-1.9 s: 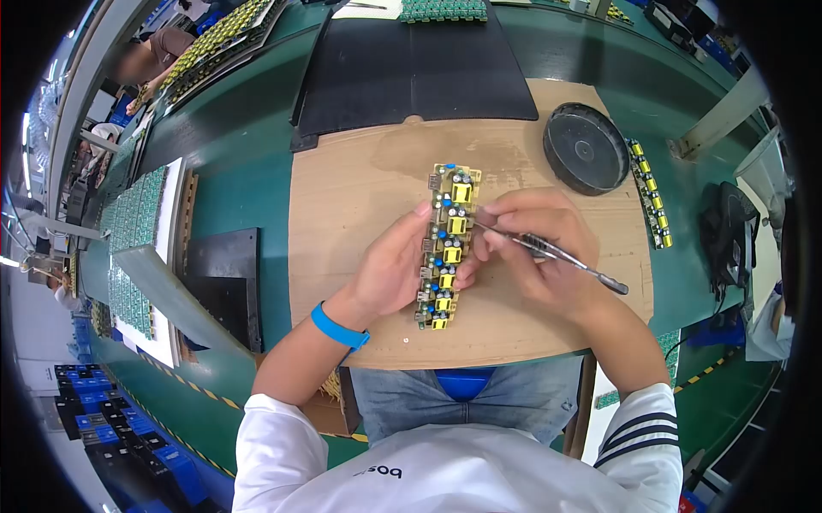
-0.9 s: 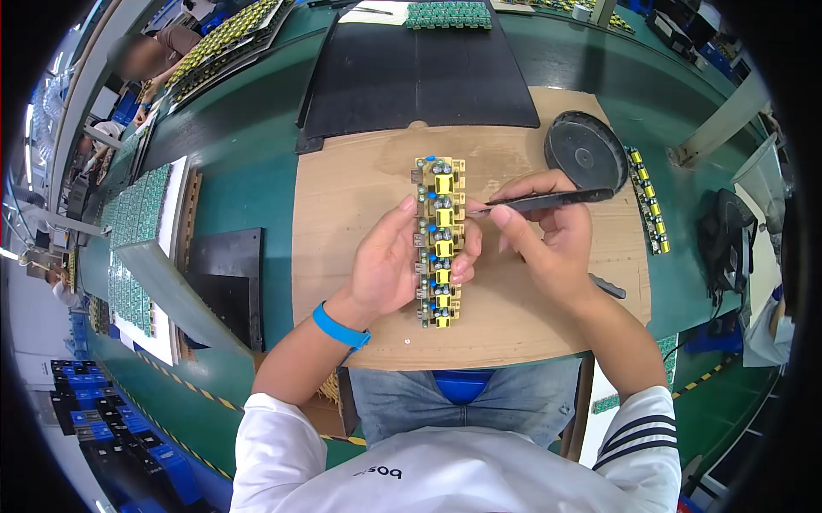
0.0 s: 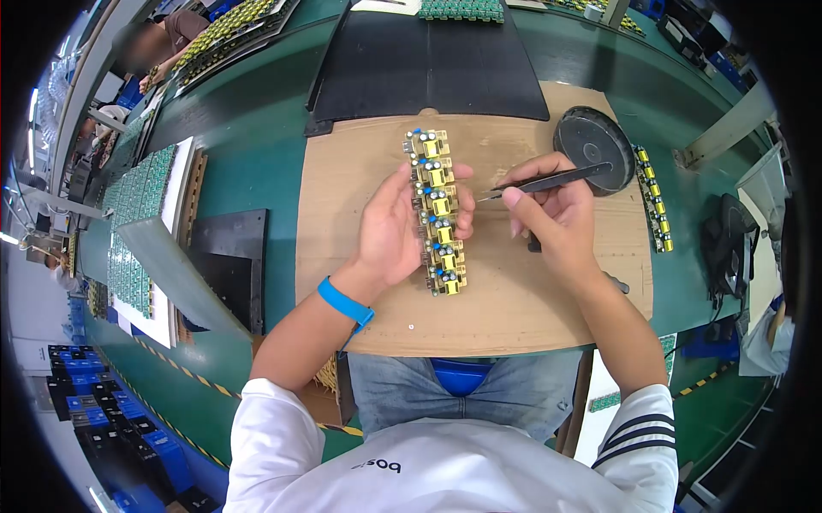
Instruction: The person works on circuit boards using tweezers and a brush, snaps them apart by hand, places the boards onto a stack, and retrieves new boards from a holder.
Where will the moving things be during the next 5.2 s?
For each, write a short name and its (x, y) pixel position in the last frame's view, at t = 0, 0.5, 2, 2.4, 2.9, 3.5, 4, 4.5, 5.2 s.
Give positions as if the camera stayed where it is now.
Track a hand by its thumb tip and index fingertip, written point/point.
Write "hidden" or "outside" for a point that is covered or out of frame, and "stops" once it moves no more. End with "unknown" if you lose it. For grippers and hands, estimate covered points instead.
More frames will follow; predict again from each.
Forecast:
green circuit board strip with yellow components: (437, 212) (429, 206) hidden (417, 198) (420, 199) (434, 205) (444, 202) stops
black tweezers: (546, 182) (518, 227) (495, 270) (490, 280) (490, 279) (525, 216) (553, 165) (542, 174) (534, 178)
left hand: (405, 161)/(468, 171) (394, 155)/(455, 160) unknown
right hand: (511, 192)/(520, 175) (479, 248)/(480, 233) (462, 279)/(465, 269) (459, 281)/(459, 271) (460, 280)/(462, 270) (482, 238)/(493, 224) (525, 173)/(527, 165) (512, 183)/(517, 171) (504, 185)/(507, 172)

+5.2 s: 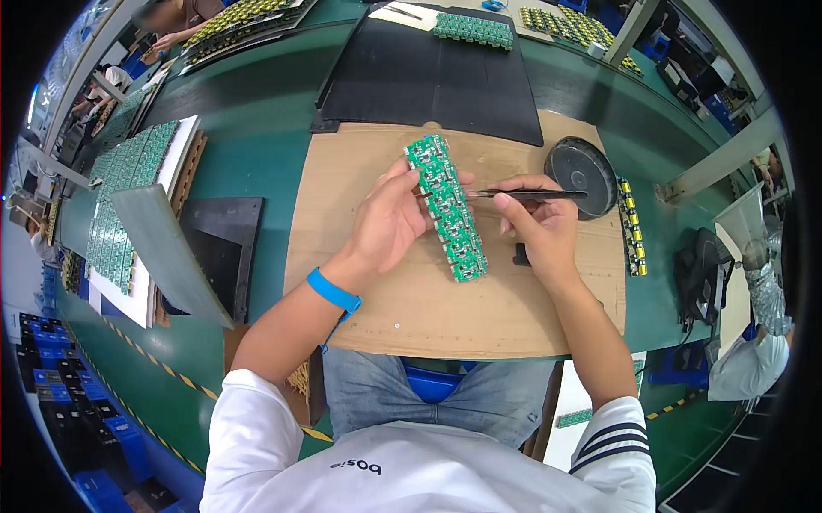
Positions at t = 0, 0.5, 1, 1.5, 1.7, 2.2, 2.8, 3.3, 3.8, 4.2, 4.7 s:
green circuit board strip with yellow components: (447, 208) (447, 209) (449, 209) (442, 215) (441, 218) (438, 223) (438, 224) (445, 206) (446, 198) (431, 176) (447, 74)
black tweezers: (528, 195) (530, 199) (530, 200) (530, 222) (524, 239) (519, 247) (520, 249) (560, 187) (549, 184) (500, 208) (484, 72)
left hand: (416, 166)/(443, 151) (418, 169)/(445, 151) (418, 170)/(445, 150) (409, 171)/(452, 164) (406, 174)/(452, 173) (406, 172)/(440, 188) (407, 169)/(439, 191) (413, 161)/(450, 158) (408, 159)/(433, 150) (400, 150)/(418, 134) (436, 175)/(428, 138)
right hand: (501, 198)/(504, 187) (499, 204)/(501, 190) (500, 205)/(501, 194) (494, 225)/(502, 207) (483, 240)/(494, 221) (478, 249)/(488, 232) (477, 249)/(486, 232) (543, 193)/(534, 183) (510, 201)/(500, 189) (470, 219)/(481, 190) (489, 95)/(477, 64)

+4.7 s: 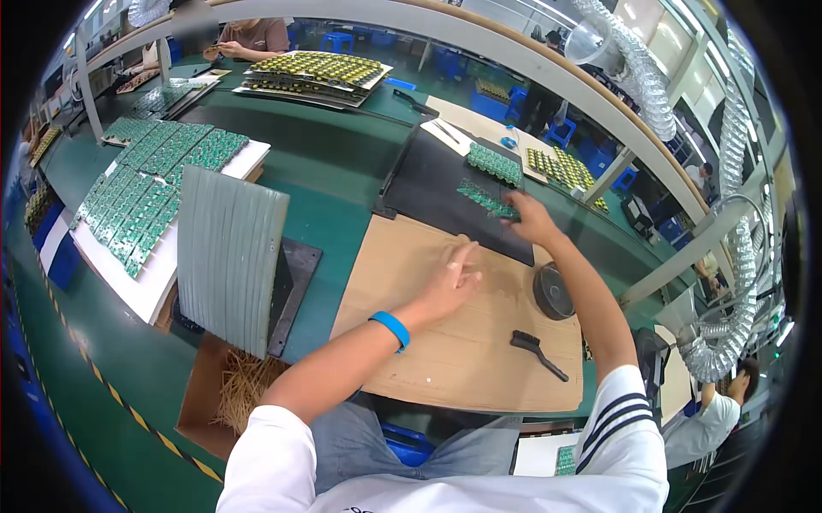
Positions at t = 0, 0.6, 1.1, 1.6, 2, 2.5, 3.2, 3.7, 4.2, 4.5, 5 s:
green circuit board strip with yellow components: (488, 201) (488, 179) (495, 177) (501, 180) stops
black tweezers: (509, 205) hidden hidden hidden hidden hidden (565, 282) (558, 283) stops
green circuit board strip with yellow components: hidden hidden hidden (586, 325) (594, 320) (556, 312) (487, 287) stops
left hand: (478, 272)/(475, 246) (478, 284)/(482, 270) (476, 283)/(480, 269) (480, 273)/(479, 263) (480, 276)/(478, 268) (482, 257)/(502, 283) (462, 248)/(497, 265) stops
right hand: (507, 222)/(506, 199) (506, 195)/(496, 179) (528, 190)/(520, 178) (595, 331)/(602, 329) (599, 334)/(605, 330) (589, 330)/(577, 325) (552, 272)/(536, 277) (544, 276)/(529, 283) stops

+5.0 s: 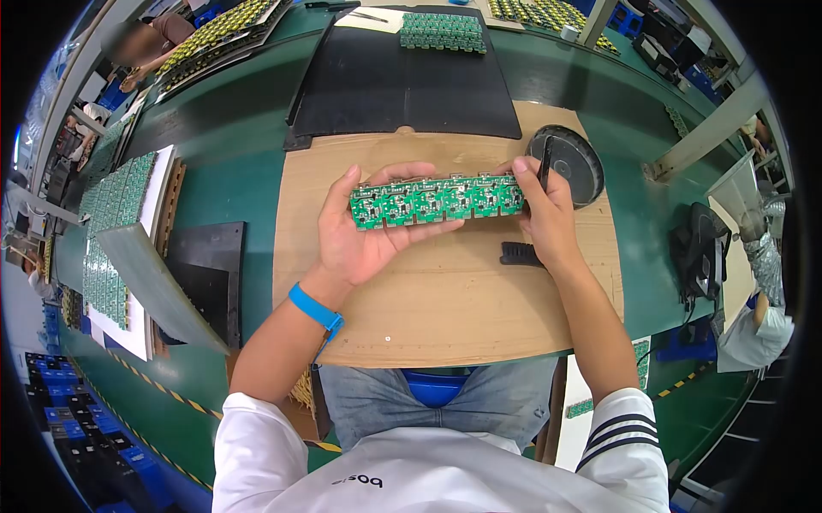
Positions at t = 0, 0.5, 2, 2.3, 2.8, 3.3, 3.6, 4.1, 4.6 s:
black tweezers: (545, 167) (548, 167) (532, 187) (536, 197) (519, 200) stops
green circuit board strip with yellow components: (438, 201) (431, 190) (412, 212) (419, 221) (423, 223) (424, 225) stops
left hand: (355, 160)/(429, 165) (332, 150)/(412, 154) (384, 169)/(430, 183) (385, 171)/(444, 185) (386, 177)/(453, 185) (386, 182)/(455, 186) stops
right hand: (519, 159)/(497, 178) (521, 158)/(493, 171) (515, 169)/(479, 199) (540, 176)/(495, 202) (484, 209)/(476, 186) (478, 216)/(473, 200) (478, 218)/(471, 202) (478, 220)/(470, 206) (481, 212)/(474, 196)

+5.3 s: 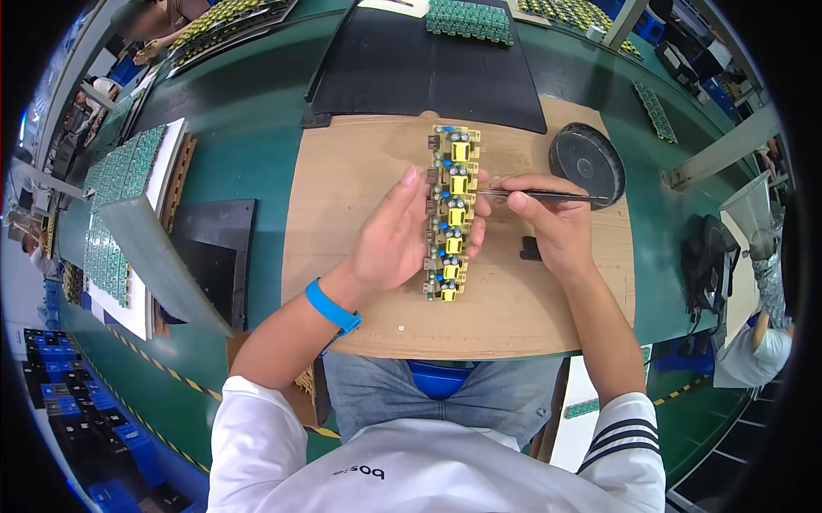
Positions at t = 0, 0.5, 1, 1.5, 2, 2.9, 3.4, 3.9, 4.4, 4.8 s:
black tweezers: (545, 195) (545, 196) (550, 189) (533, 197) (532, 199) (534, 202) (516, 253) (512, 263) (509, 264) (521, 256)
green circuit board strip with yellow components: (452, 214) (453, 213) (436, 202) (431, 195) (430, 195) (428, 194) (439, 201) (447, 206) stops
left hand: (408, 160)/(484, 174) (409, 160)/(485, 173) (407, 155)/(460, 157) (399, 152)/(450, 148) unknown
right hand: (510, 200)/(503, 183) (514, 201)/(507, 181) (518, 197)/(514, 171) (502, 212)/(504, 199) (500, 217)/(500, 208) (501, 215)/(499, 205) (477, 247)/(483, 233) (472, 254)/(474, 243) stops

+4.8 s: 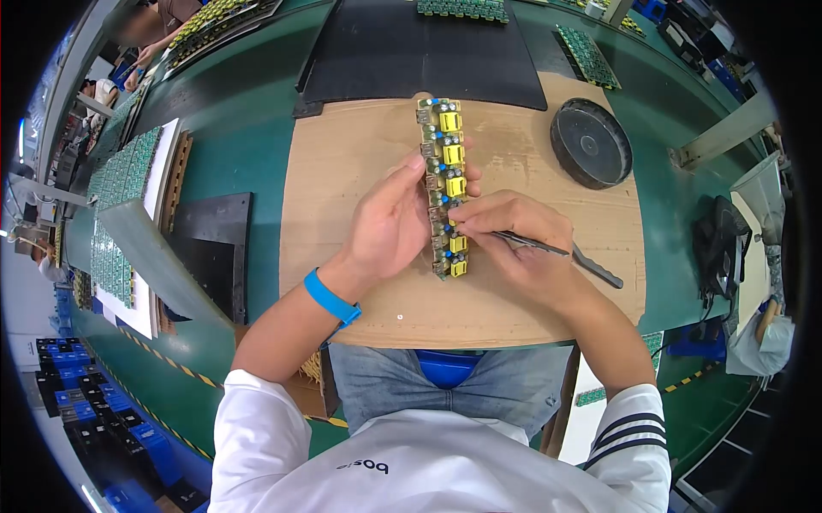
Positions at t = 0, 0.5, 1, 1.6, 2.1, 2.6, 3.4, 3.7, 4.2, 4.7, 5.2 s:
black tweezers: (520, 240) (525, 223) (520, 209) (528, 218) (515, 236) (525, 237) (516, 239) (525, 232) (525, 226) (516, 230) (517, 225)
green circuit board strip with yellow components: (446, 187) (452, 187) (445, 190) (440, 180) (447, 186) (442, 181) (450, 187) (443, 182) (430, 194) stops
left hand: (414, 150)/(465, 140) (439, 159)/(467, 143) (430, 153)/(454, 152) (420, 147)/(457, 140) (426, 154)/(467, 141) (422, 149)/(462, 139) (428, 155)/(467, 142) (421, 149)/(462, 136) (440, 156)/(438, 144) stops
right hand: (469, 235)/(469, 226) (472, 225)/(477, 221) (475, 218)/(486, 208) (483, 218)/(491, 212) (468, 224)/(472, 220) (474, 226)/(477, 223) (472, 226)/(472, 222) (476, 227)/(481, 222) (479, 220)/(488, 214) (475, 225)/(481, 220) (478, 224)/(480, 219)

